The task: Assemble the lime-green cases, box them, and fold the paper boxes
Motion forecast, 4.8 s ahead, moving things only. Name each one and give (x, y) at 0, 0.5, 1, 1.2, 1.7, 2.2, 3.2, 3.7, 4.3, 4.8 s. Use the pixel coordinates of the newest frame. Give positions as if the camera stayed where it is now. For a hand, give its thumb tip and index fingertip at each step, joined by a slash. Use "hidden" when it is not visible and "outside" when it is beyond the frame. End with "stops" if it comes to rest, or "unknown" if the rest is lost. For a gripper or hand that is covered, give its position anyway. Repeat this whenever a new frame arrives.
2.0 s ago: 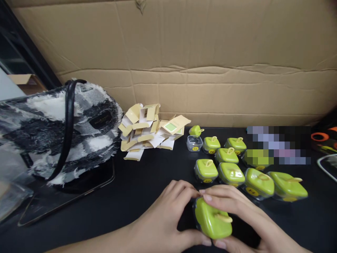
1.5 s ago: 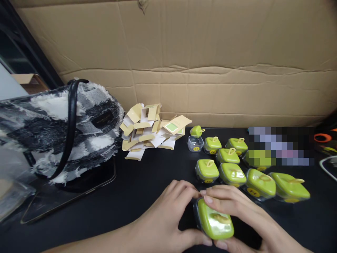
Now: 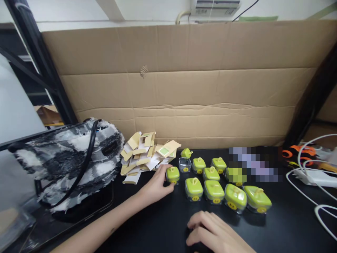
lime-green lidded case: (173, 175) (195, 173) stops
clear plastic case base: (184, 165) (184, 165) (185, 162) (176, 171) (179, 202) (189, 220) (195, 245) (193, 236) (191, 235) (191, 233)
lime-green lid with loop: (186, 153) (186, 153) (186, 153) (186, 153) (182, 152) (199, 156) (207, 233) (205, 233) stops
left hand: (171, 184)/(173, 169) (182, 174)/(187, 158) (189, 164)/(188, 157) (178, 176)/(178, 159) (178, 222)/(180, 192) (188, 244)/(186, 200) outside/(196, 228) outside/(194, 224) outside/(194, 222) outside/(193, 220)

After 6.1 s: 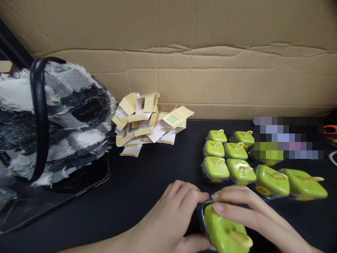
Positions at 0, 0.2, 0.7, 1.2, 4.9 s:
clear plastic case base: (203, 219) (203, 219) (203, 220) (203, 220) (183, 170)
lime-green lid with loop: (225, 228) (226, 229) (223, 227) (223, 228) (184, 161)
left hand: (214, 247)/(208, 205) (212, 245)/(207, 205) (213, 249)/(208, 209) (212, 245)/(208, 207) (180, 173)/(183, 141)

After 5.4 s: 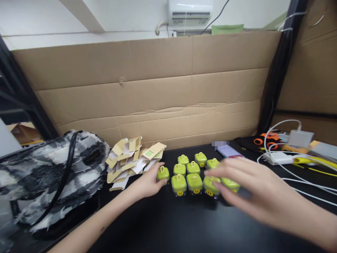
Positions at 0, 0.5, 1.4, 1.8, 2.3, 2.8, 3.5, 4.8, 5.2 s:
lime-green lidded case: (180, 170) (180, 170) (180, 170) (181, 169) (186, 168) (186, 167) (186, 167) (189, 166) (189, 165)
lime-green lid with loop: (163, 173) (172, 160) (184, 158) stops
lime-green lidded case: (183, 160) (183, 160) (183, 160) (183, 160) (183, 160) (183, 160) (183, 160) (195, 156) (194, 156)
lime-green lidded case: (213, 164) (213, 164) (213, 166) (204, 166) (209, 164) (211, 164) (211, 164) (210, 163) (210, 161)
lime-green lidded case: (179, 184) (179, 184) (179, 184) (179, 184) (179, 184) (178, 184) (185, 184) (192, 176) (191, 175)
lime-green lidded case: (194, 183) (194, 183) (194, 183) (194, 183) (194, 183) (194, 183) (200, 184) (203, 178) (203, 175)
lime-green lidded case: (211, 186) (211, 186) (211, 186) (211, 186) (211, 186) (211, 186) (215, 184) (216, 174) (215, 172)
left hand: (166, 178)/(166, 166) (177, 161)/(176, 158) (178, 159)/(177, 154) (182, 166)/(182, 162) (190, 165)/(190, 159) (183, 186)/(181, 174) (193, 193)/(192, 175) (208, 196)/(183, 146) (208, 191)/(191, 152)
right hand: (215, 174)/(206, 173) (194, 159)/(191, 156) (211, 159)/(208, 156) (202, 167)/(198, 163) (205, 165)/(201, 159) (230, 197)/(216, 173) (220, 190)/(211, 176) (212, 188)/(201, 155) (207, 179)/(199, 160)

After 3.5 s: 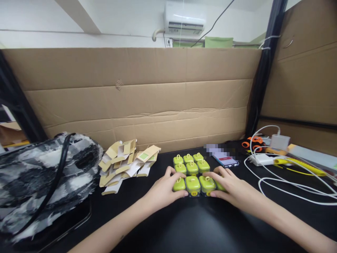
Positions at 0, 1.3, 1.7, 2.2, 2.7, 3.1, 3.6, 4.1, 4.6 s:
lime-green lidded case: (181, 169) (182, 168) (183, 168) (178, 159) (177, 155) stops
lime-green lid with loop: (178, 160) (180, 160) (178, 159) (174, 153) (173, 150) stops
lime-green lidded case: (189, 160) (188, 159) (188, 158) (183, 151) stops
lime-green lidded case: (198, 158) (198, 158) (197, 157) (191, 150) stops
lime-green lidded case: (192, 168) (192, 168) (191, 167) (185, 158) (184, 155) stops
lime-green lidded case: (203, 167) (203, 165) (202, 163) (194, 156) (194, 153) stops
lime-green lidded case: (179, 186) (185, 178) (185, 177) (179, 167) (178, 163) stops
lime-green lidded case: (193, 186) (196, 179) (196, 177) (187, 166) (187, 162) stops
lime-green lidded case: (207, 185) (207, 176) (206, 174) (197, 163) stops
lime-green lidded case: (220, 183) (224, 183) (225, 185) (213, 171) (210, 164) (208, 161) stops
tan paper box with green print: (147, 153) (147, 153) (147, 153) (147, 153) (147, 153) (147, 153) (143, 160) (164, 189) (168, 194)
left hand: (186, 194)/(185, 177) (200, 196)/(177, 149) (200, 192)/(185, 155) (186, 160)/(184, 153) (182, 155)/(180, 149) (162, 152)/(161, 146) (146, 164)/(147, 159) (151, 205)/(160, 188) (163, 230)/(167, 199)
right hand: (211, 190)/(203, 178) (204, 189)/(194, 157) (200, 181)/(192, 163) (193, 164)/(188, 157) (192, 154)/(189, 147) (185, 187)/(175, 171) (182, 200)/(172, 192) (184, 206)/(173, 190) (188, 235)/(173, 200)

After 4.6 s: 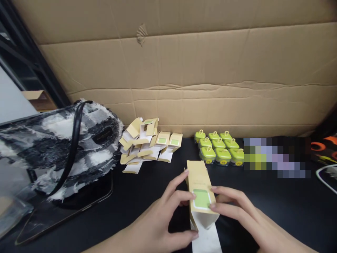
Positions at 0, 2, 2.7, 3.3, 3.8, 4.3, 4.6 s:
tan paper box with green print: (200, 195) (203, 200) (188, 176) (195, 170) stops
tan paper box with green print: (174, 142) (174, 142) (174, 142) (178, 139) (184, 126) (175, 203) (167, 192)
left hand: (193, 240)/(201, 204) (191, 229)/(201, 210) (183, 194)/(186, 191) (179, 148)/(181, 140) (185, 134)/(185, 127) outside/(178, 211) (143, 241)/(172, 190)
right hand: outside/(210, 208) (231, 231)/(214, 220) (221, 216)/(209, 186) (225, 212)/(214, 197) (225, 212)/(210, 202) (224, 232)/(205, 234) (208, 204)/(194, 193)

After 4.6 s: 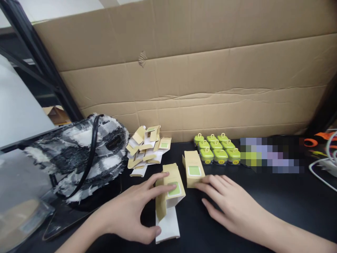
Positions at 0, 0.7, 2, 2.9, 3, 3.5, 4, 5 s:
tan paper box with green print: (193, 169) (188, 155) stops
tan paper box with green print: (171, 188) (202, 197) (200, 196) (199, 195) (199, 195) (198, 195) (198, 192) (192, 190)
left hand: (152, 233)/(175, 186) outside/(208, 201) (190, 223)/(204, 206) (199, 233)/(203, 208) (199, 231)/(203, 208) (195, 224)/(203, 207) (199, 223)/(204, 206) (189, 209)/(195, 196)
right hand: (207, 197)/(195, 189) (230, 215)/(206, 195) (225, 242)/(208, 214) (223, 227)/(214, 222) (222, 225)/(213, 219) (219, 220)/(213, 215) (217, 214)/(209, 215) (218, 213)/(203, 193)

